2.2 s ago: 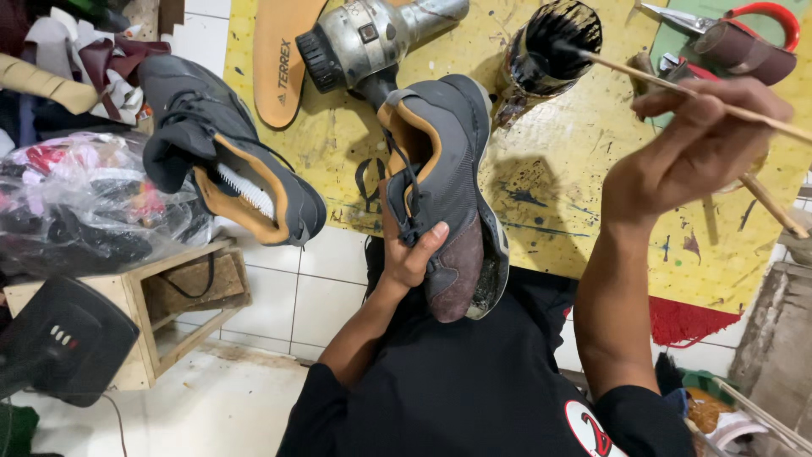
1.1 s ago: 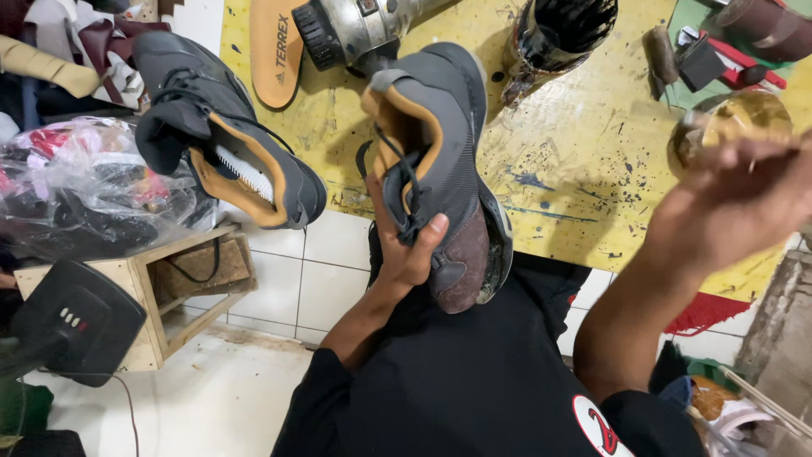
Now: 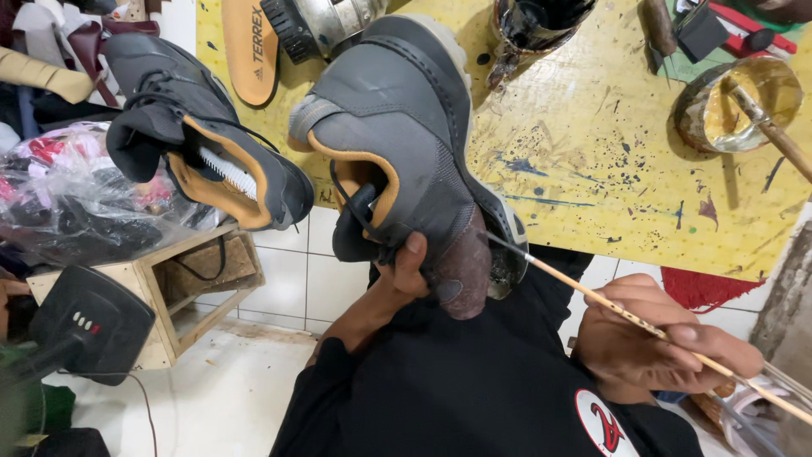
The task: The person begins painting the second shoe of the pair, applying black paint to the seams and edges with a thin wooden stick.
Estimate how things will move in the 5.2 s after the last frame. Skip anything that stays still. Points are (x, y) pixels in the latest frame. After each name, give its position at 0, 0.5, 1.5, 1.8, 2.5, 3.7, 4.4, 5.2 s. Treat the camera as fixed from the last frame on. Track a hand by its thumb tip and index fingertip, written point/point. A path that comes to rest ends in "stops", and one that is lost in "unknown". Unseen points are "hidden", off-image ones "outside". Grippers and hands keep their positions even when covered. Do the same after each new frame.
gray hiking shoe with brown toe patch: (406, 163) (407, 164) (405, 173) (405, 173) (406, 179) (403, 181) (397, 185) (400, 165)
thin wooden paintbrush: (657, 331) (644, 348) (634, 351) (631, 342) (629, 348) (626, 352) (635, 354) (643, 350)
left hand: (419, 234)/(393, 203) (422, 233)/(396, 201) (444, 238)/(420, 205) (446, 245)/(430, 217) (448, 253)/(434, 238) (449, 262)/(444, 244) (444, 264)/(439, 249) (441, 247)/(396, 213)
right hand: (703, 379)/(682, 339) (650, 371)/(654, 344) (666, 394)/(613, 338) (670, 395)/(647, 346) (661, 397)/(635, 348) (653, 391)/(627, 351) (660, 392)/(657, 358) (683, 391)/(671, 367)

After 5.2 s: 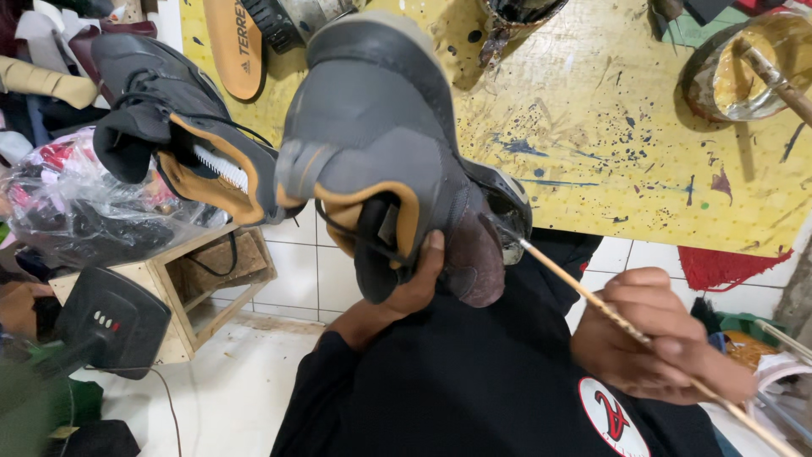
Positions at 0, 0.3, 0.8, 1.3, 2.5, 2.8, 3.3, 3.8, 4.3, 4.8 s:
gray hiking shoe with brown toe patch: (391, 155) (407, 150) (422, 149) (435, 150) (445, 163) (447, 160) (446, 159) (448, 160) (446, 161) (442, 162)
thin wooden paintbrush: (642, 338) (656, 305) (649, 314) (649, 325) (657, 327) (632, 352) (624, 358) (621, 360) (627, 346) (628, 347)
left hand: (436, 237)/(389, 204) (437, 228)/(374, 193) (411, 205)/(377, 149) (445, 232)/(363, 169) (449, 249)/(375, 161) (448, 243)/(376, 157) (449, 230)/(377, 150) (451, 224)/(381, 147) (450, 231)/(376, 153) (450, 233)/(373, 151)
right hand: (683, 380)/(672, 356) (682, 338)/(669, 313) (671, 337)/(659, 317) (673, 350)/(655, 325) (680, 351)/(670, 330) (678, 387)/(639, 354) (635, 374)/(617, 364) (626, 371)/(609, 357) (636, 372)/(616, 353) (647, 372)/(630, 347)

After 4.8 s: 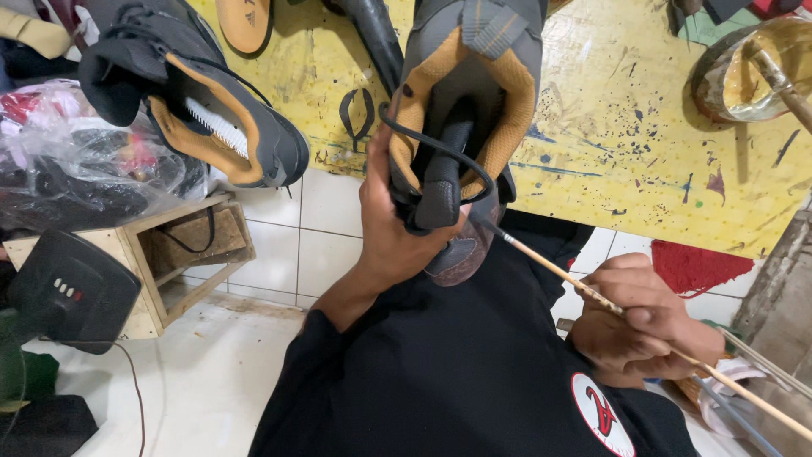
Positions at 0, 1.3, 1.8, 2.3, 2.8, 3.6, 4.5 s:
gray hiking shoe with brown toe patch: (466, 127) (457, 134) (459, 134) (449, 134) (446, 134) (454, 134) (477, 130)
thin wooden paintbrush: (642, 324) (661, 316) (652, 335) (686, 319) (663, 330) (647, 333) (638, 329)
left hand: (467, 202)/(394, 110) (456, 197)/(394, 115) (458, 199)/(396, 114) (450, 204)/(416, 132) (446, 210)/(419, 154) (453, 201)/(401, 127) (478, 188)/(418, 90)
right hand: (662, 348)/(643, 324) (686, 341)/(671, 319) (688, 369)/(650, 339) (719, 359)/(704, 329) (692, 368)/(673, 327) (701, 376)/(617, 332) (676, 357)/(635, 333)

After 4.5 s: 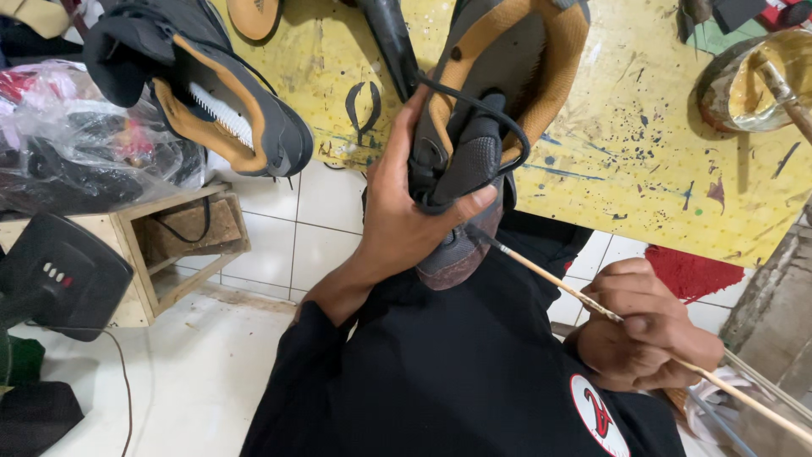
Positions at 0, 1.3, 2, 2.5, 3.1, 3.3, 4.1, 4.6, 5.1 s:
gray hiking shoe with brown toe patch: (488, 127) (490, 132) (488, 136) (480, 138) (474, 142) (476, 142) (465, 133) (467, 132) (474, 128)
thin wooden paintbrush: (641, 331) (638, 335) (638, 323) (663, 286) (665, 259) (673, 252) (664, 283) (665, 285) (656, 275)
left hand: (488, 185)/(431, 84) (491, 193)/(429, 89) (490, 194)/(425, 92) (481, 186)/(424, 94) (471, 173)/(431, 95) (466, 171)/(438, 101) (437, 166)/(418, 107) (440, 166)/(428, 105) (443, 159)/(436, 97)
right hand: (678, 361)/(637, 335) (673, 362)/(642, 342) (655, 344)/(639, 332) (679, 303)/(666, 283) (687, 267)/(673, 255) (700, 255)/(683, 250) (701, 298)/(674, 282) (702, 307)/(677, 292) (671, 287)/(652, 271)

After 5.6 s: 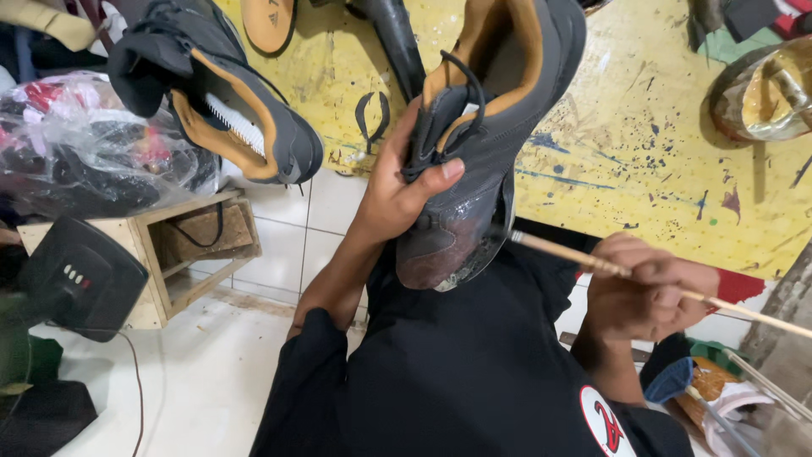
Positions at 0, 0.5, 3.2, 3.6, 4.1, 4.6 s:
gray hiking shoe with brown toe patch: (480, 133) (483, 141) (416, 146) (417, 147) (413, 147) (406, 141)
thin wooden paintbrush: (660, 282) (656, 252) hidden hidden outside (624, 94)
left hand: (459, 160)/(456, 99) (464, 162)/(450, 88) (406, 152)/(399, 107) (408, 152)/(401, 107) (405, 151)/(399, 102) (414, 155)/(391, 92)
right hand: (665, 292)/(648, 281) (671, 254)/(644, 246) outside outside outside unknown

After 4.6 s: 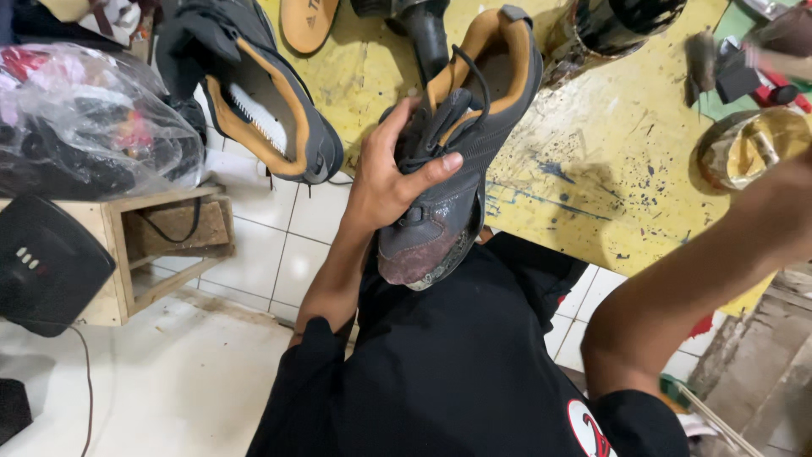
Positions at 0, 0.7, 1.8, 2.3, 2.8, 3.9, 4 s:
gray hiking shoe with brown toe patch: (457, 150) (464, 135) (453, 139) (456, 139) (457, 140) stops
thin wooden paintbrush: (660, 131) (630, 276) (626, 257) (624, 255) (626, 266) stops

